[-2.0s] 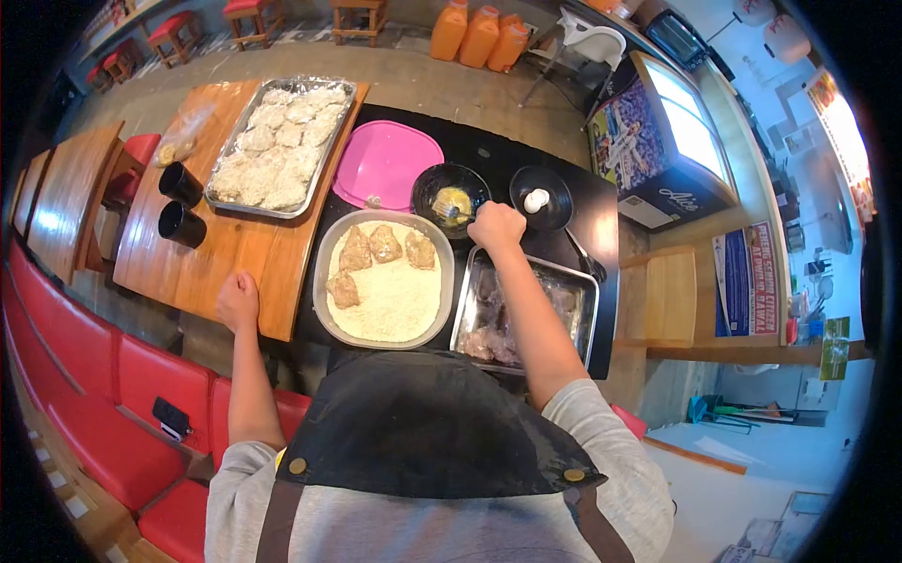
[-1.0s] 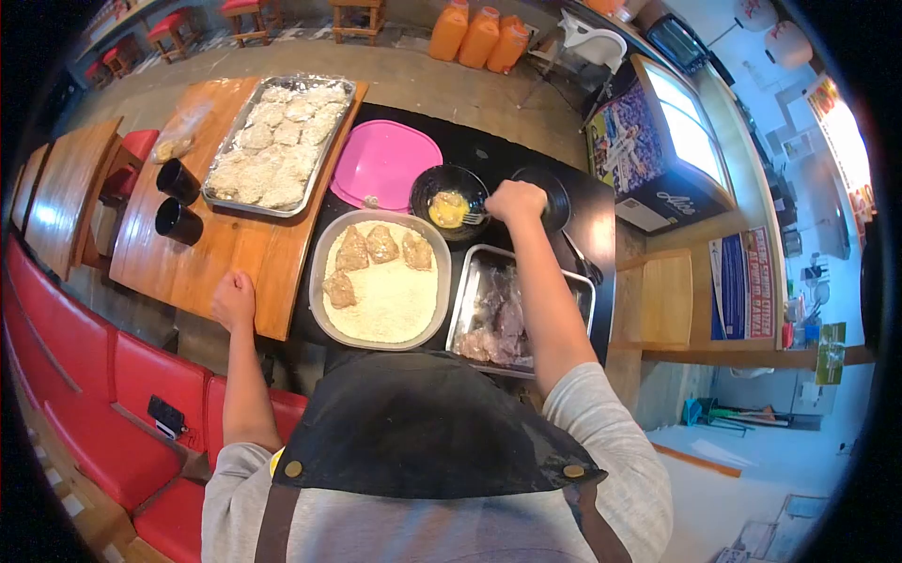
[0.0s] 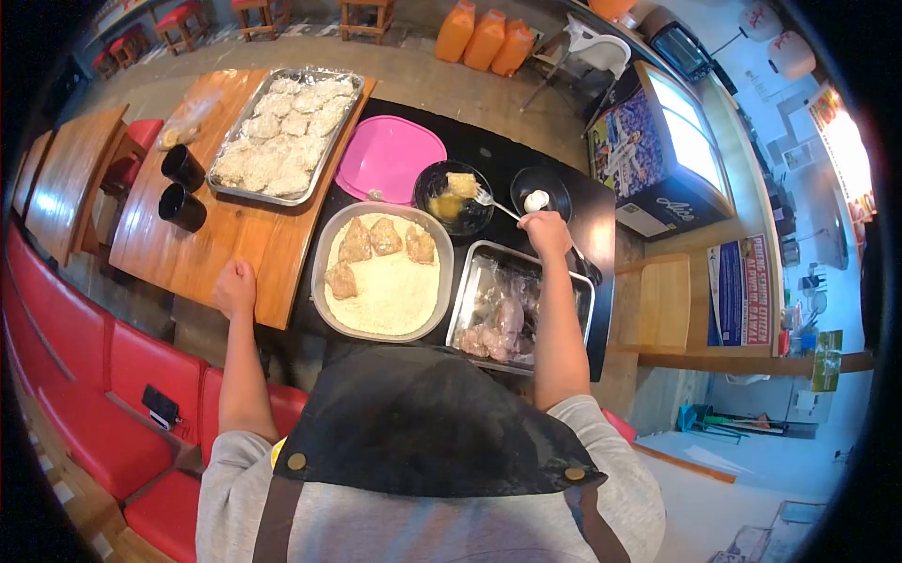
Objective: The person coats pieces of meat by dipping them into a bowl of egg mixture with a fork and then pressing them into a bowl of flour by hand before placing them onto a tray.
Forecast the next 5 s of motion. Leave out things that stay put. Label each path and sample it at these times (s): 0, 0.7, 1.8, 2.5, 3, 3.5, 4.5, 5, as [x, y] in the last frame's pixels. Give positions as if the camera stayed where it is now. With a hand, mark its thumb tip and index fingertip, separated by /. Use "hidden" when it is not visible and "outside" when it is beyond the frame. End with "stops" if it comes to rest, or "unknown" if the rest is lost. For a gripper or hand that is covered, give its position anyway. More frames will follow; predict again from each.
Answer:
metal fork: [505, 210] [506, 202] [447, 255] [442, 239] [479, 243] [469, 214] stops
egg-coated piece of meat: [461, 184] [463, 177] [383, 265] [382, 279] stops
left hand: [243, 256]/[238, 271] [242, 255]/[238, 271] [241, 256]/[238, 271] [241, 256]/[237, 269] [244, 255]/[240, 268] [243, 255]/[239, 268] [318, 270]/[318, 281] [322, 248]/[325, 229]
right hand: [525, 221]/[524, 217] [529, 216]/[530, 213] [469, 251]/[469, 246] [463, 232]/[469, 225] [508, 252]/[500, 247] [490, 226]/[499, 216] [439, 281]/[423, 272] [431, 282]/[421, 266]

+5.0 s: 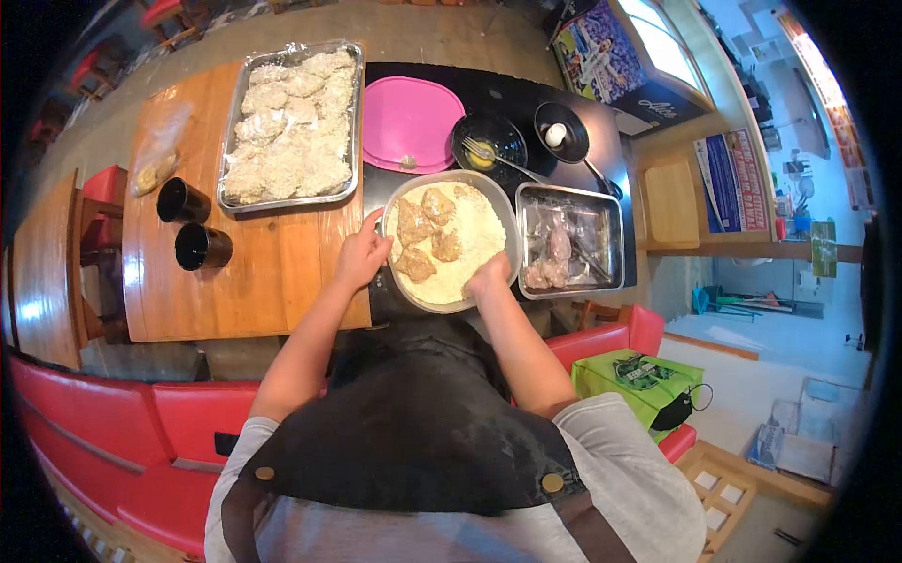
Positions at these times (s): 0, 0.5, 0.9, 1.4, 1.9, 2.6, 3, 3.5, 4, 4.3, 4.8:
right hand: [494, 235]/[477, 221] [503, 207]/[489, 197] [487, 244]/[476, 243] [474, 256]/[457, 253] [446, 271]/[444, 272] [477, 263]/[481, 259] [480, 266]/[462, 257] [478, 248]/[474, 248] [494, 234]/[476, 223] [497, 222]/[479, 214] [490, 234]/[476, 228]

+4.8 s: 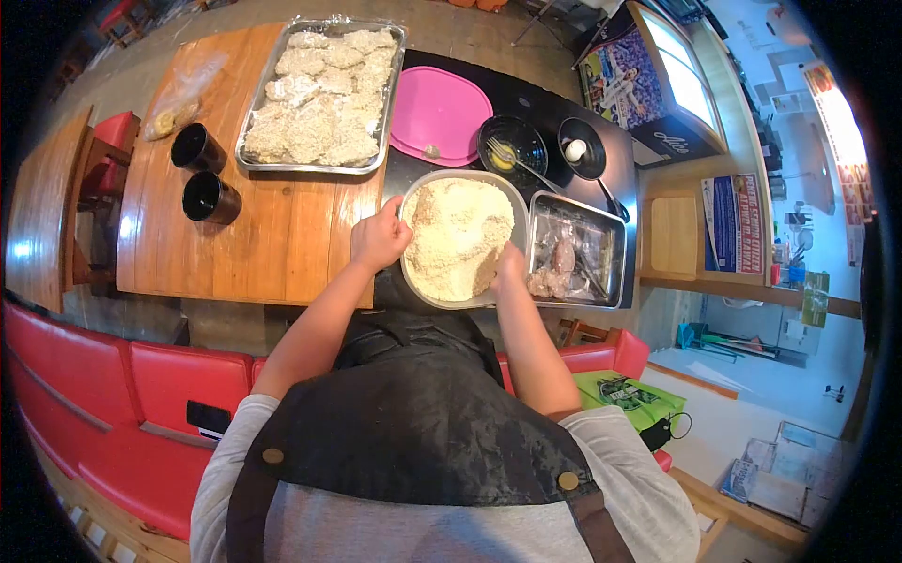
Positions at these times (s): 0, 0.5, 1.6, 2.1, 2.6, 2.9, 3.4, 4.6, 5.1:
right hand: [501, 235]/[488, 228] [486, 248]/[471, 248] [472, 273]/[465, 269] [473, 251]/[460, 243] [473, 274]/[462, 265] [495, 259]/[484, 244] [450, 243]/[454, 234] [469, 257]/[461, 254] [491, 235]/[495, 237]

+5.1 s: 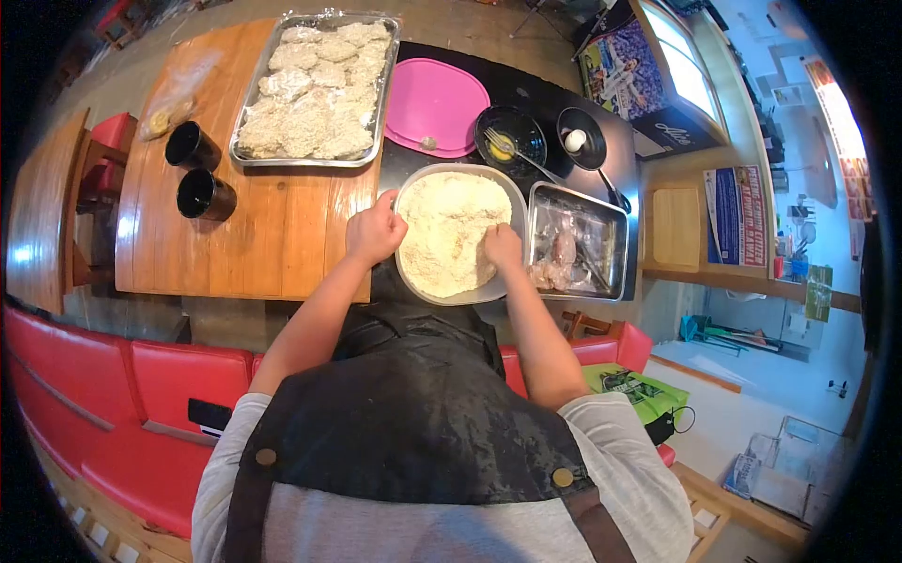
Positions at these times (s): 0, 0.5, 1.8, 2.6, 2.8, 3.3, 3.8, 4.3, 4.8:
right hand: [489, 226]/[494, 228] [464, 239]/[465, 241] [484, 227]/[479, 228] [458, 264]/[456, 262] [476, 266]/[474, 264] [488, 237]/[488, 238] [484, 230]/[478, 231] [461, 269]/[460, 269] [492, 256]/[485, 236]

